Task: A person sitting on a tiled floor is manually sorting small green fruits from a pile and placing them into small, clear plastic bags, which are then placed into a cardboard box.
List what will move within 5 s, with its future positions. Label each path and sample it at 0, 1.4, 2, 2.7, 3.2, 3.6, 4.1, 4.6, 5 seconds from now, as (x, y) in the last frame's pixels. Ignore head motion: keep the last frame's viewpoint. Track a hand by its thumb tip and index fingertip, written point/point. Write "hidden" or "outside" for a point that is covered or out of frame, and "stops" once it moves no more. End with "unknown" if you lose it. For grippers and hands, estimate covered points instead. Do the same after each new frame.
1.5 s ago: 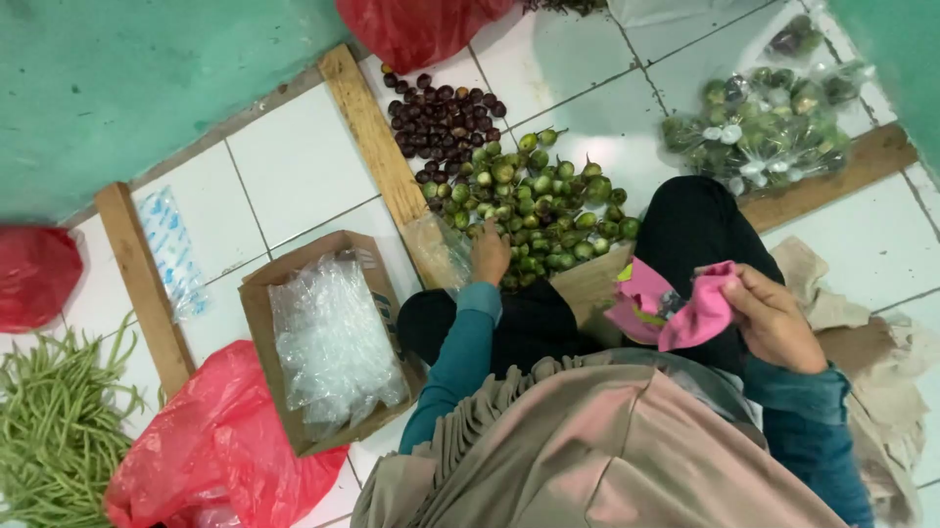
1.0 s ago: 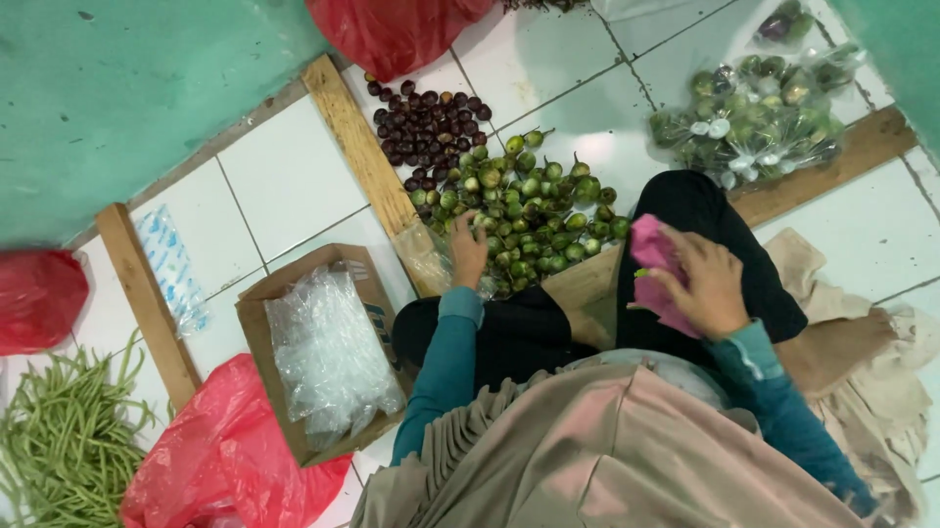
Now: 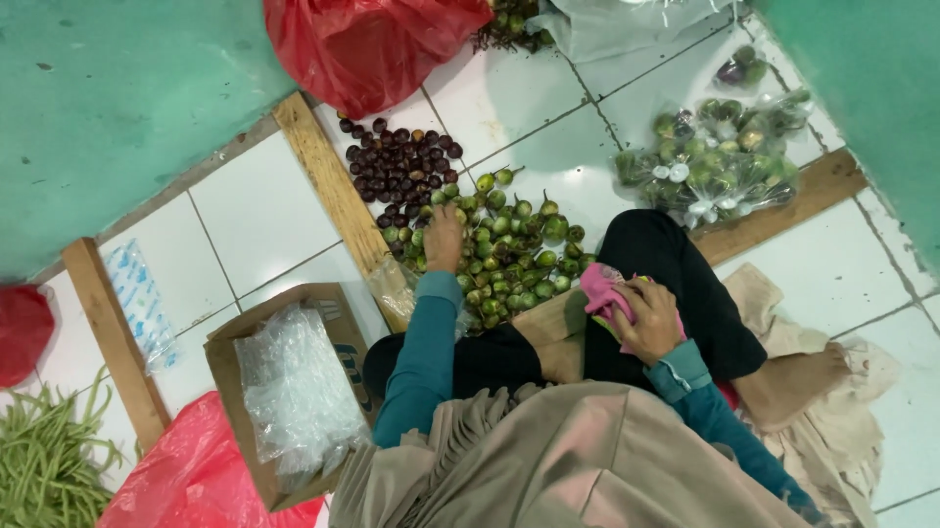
pink cloth: (607, 293) (482, 306) (480, 333) (508, 346) (513, 380) (513, 334) (502, 359) (485, 360) (528, 346)
small round green fruit: hidden hidden hidden (430, 351) (464, 360) (432, 351) (459, 349) (463, 353) (486, 330)
left hand: (452, 222)/(448, 207) (509, 324)/(490, 314) (482, 335)/(467, 316) (434, 363)/(416, 340) (466, 372)/(453, 345) (437, 364)/(421, 341) (461, 353)/(449, 336) (476, 356)/(460, 334) (466, 344)/(446, 326)
right hand: (613, 307)/(612, 286) (493, 307)/(480, 302) (477, 325)/(462, 304) (492, 331)/(480, 311) (477, 347)/(487, 359) (505, 306)/(498, 308) (482, 351)/(475, 335) (475, 350)/(457, 330) (505, 331)/(505, 322)

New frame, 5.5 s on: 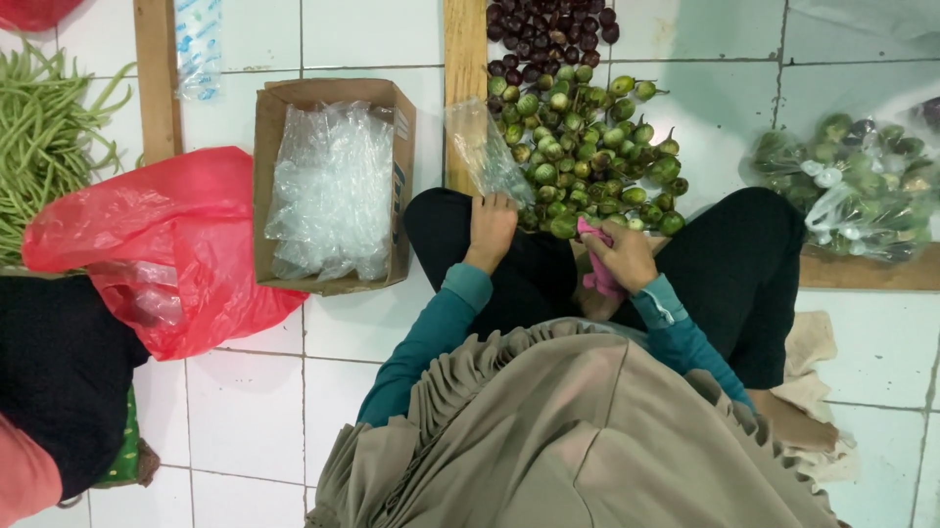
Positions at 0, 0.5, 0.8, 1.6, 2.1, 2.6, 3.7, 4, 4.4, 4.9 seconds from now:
pink cloth: (596, 258) (599, 258) (601, 260) (581, 254) (638, 244) (625, 254) (620, 235) (656, 233) (618, 190) (613, 213)
small clear plastic bag: (488, 153) (481, 144) (482, 137) (509, 177) (522, 200) (525, 206) (546, 216) (510, 195) (454, 166) (438, 151)
left hand: (510, 206)/(507, 206) (501, 203)/(500, 206) (505, 195)/(499, 181) (535, 211)/(536, 211) (564, 238)/(564, 231) (551, 223)/(551, 220) (522, 208)/(523, 204) (486, 198)/(488, 191) (444, 197)/(441, 187) (466, 214)/(467, 211)
right hand: (584, 237)/(590, 232) (588, 237)/(593, 230) (591, 239)/(596, 231) (571, 228)/(574, 220) (575, 243)/(579, 231) (612, 225)/(614, 211) (612, 209)/(619, 198) (672, 185)/(683, 179) (609, 149)/(618, 137) (537, 187)/(542, 170)

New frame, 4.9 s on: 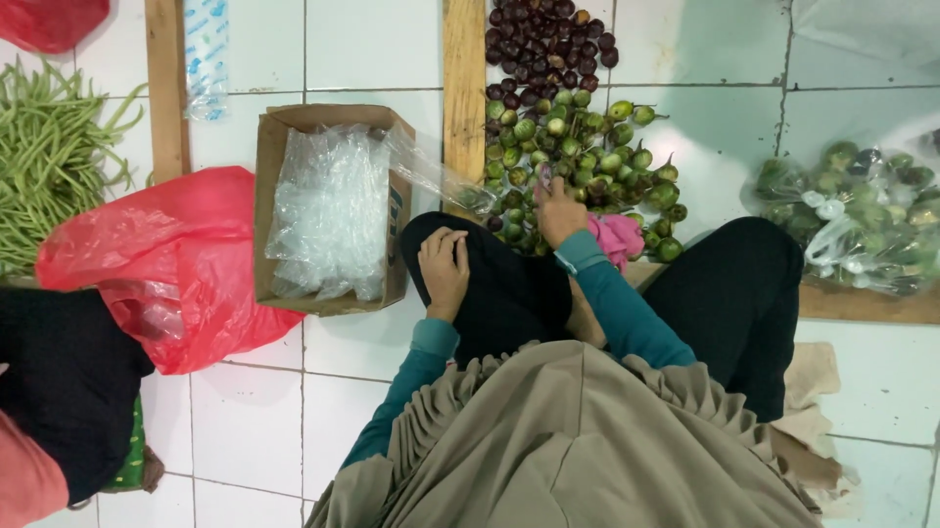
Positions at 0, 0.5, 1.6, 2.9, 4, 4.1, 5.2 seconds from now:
pink cloth: (614, 236) (616, 232) (581, 242) (543, 250) (511, 256) (516, 257) (607, 283)
small round green fruit: hidden hidden (526, 226) (526, 248) hidden hidden (576, 257)
left hand: (463, 239)/(464, 235) (460, 240)/(464, 237) (514, 221)/(523, 221) (545, 259)/(521, 209) (513, 265)/(478, 214) (510, 263)/(476, 218) (401, 149)/(396, 141)
right hand: (537, 208)/(544, 190) (535, 203)/(552, 188) (594, 211)/(596, 193) (534, 220)/(540, 233) (513, 273)/(497, 243) (511, 274)/(507, 247) (606, 272)/(601, 259)

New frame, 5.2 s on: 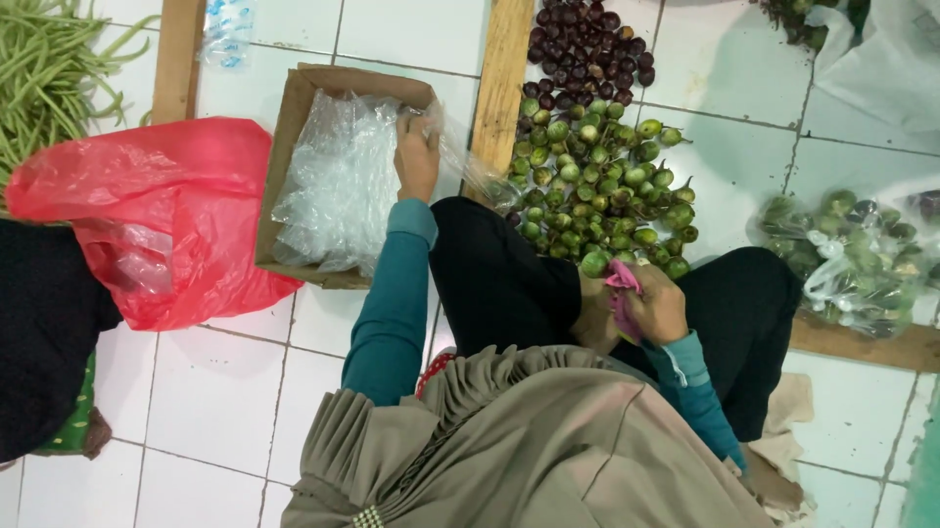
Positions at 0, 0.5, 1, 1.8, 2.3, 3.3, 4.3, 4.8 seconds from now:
pink cloth: (623, 293) (634, 273) (582, 223) (630, 230) (654, 277) (661, 237) (635, 188) (628, 278)
small clear plastic bag: (470, 164) (544, 178) (544, 206) (522, 188) (516, 162) (557, 196) stops
small round green fruit: (595, 264) (605, 238) (561, 204) hidden hidden hidden hidden hidden
left hand: (433, 132)/(430, 123) (542, 203)/(533, 202) (552, 229)/(547, 231) (528, 192)/(528, 188) (512, 159)/(512, 155) (501, 232)/(508, 225) (494, 226)/(502, 225) (540, 237)/(548, 229)
right hand: (623, 283)/(620, 269) (634, 263)/(636, 257) (586, 234)/(593, 220) (622, 220)/(631, 203) (643, 257)/(659, 263) (665, 201)/(679, 204) (631, 190)/(645, 169) (621, 259)/(631, 239)

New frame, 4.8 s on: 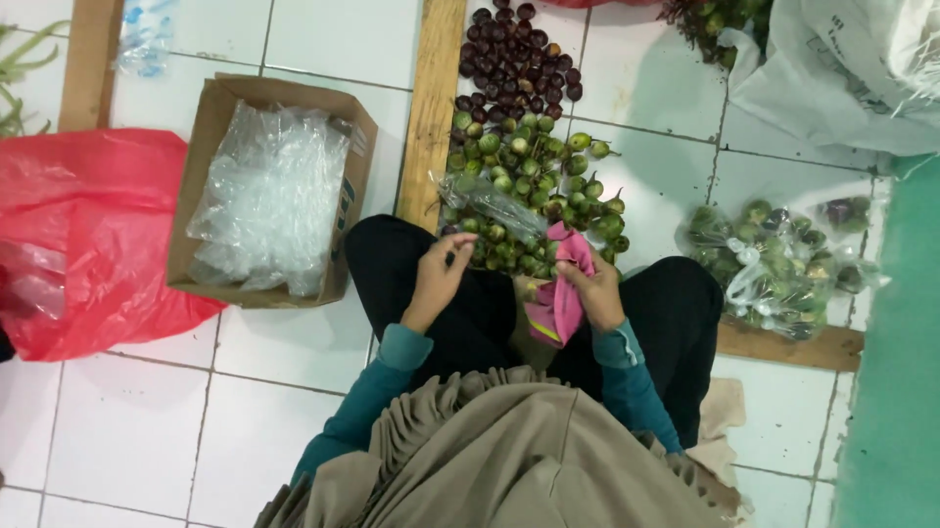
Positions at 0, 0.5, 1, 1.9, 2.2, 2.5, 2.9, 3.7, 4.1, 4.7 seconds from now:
pink cloth: (561, 286) (577, 296) (559, 308) (558, 301) (542, 291) (514, 296) (528, 284) (604, 257) (547, 258) (525, 264)
small round green fruit: hidden (526, 282) (547, 309) (508, 304) (518, 311) (518, 305) (519, 296) (520, 279) (548, 290) hidden
left hand: (469, 246)/(477, 237) (532, 292)/(513, 257) (558, 327)/(549, 277) (521, 315)/(501, 268) (538, 336)/(514, 270) (525, 347)/(517, 288) (510, 313)/(493, 260) (536, 287)/(498, 242) (558, 304)/(538, 249) (547, 297)/(511, 244)
right hand: (553, 267)/(563, 246) (610, 272)/(596, 261) (570, 277)/(564, 269) (583, 284)/(576, 268) (531, 299)/(542, 284) (499, 302)/(512, 284) (529, 264)/(535, 262) (644, 237)/(641, 222) (555, 266)/(555, 251) (531, 273)/(527, 269)

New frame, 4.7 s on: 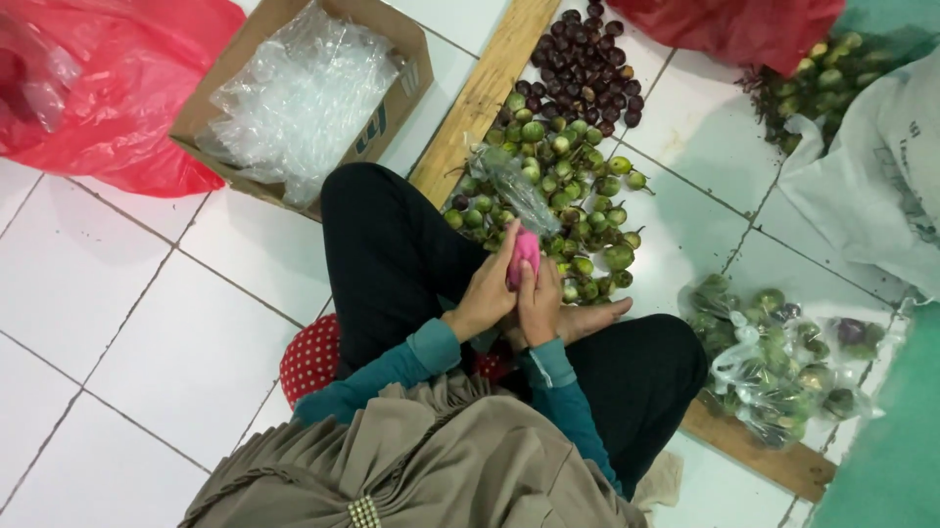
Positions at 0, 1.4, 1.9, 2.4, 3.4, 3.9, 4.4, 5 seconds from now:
pink cloth: (523, 258) (526, 258) (539, 266) (524, 316) stops
small round green fruit: hidden (507, 262) (512, 265) (504, 247) (570, 251) (537, 200) (516, 194) (497, 195)
left hand: (532, 289)/(518, 220) (527, 281)/(502, 207) (517, 279)/(504, 207) (509, 263)/(497, 195) (534, 221)/(531, 227) (525, 181)/(514, 193) (511, 154)/(500, 166) (522, 123)/(511, 138)
right hand: (526, 262)/(524, 260) (534, 253)/(529, 262) (532, 251)/(536, 251) (547, 269)/(554, 260) (591, 257)/(586, 254) (567, 207)/(556, 199) (540, 179)/(529, 188) (517, 136)/(535, 148)

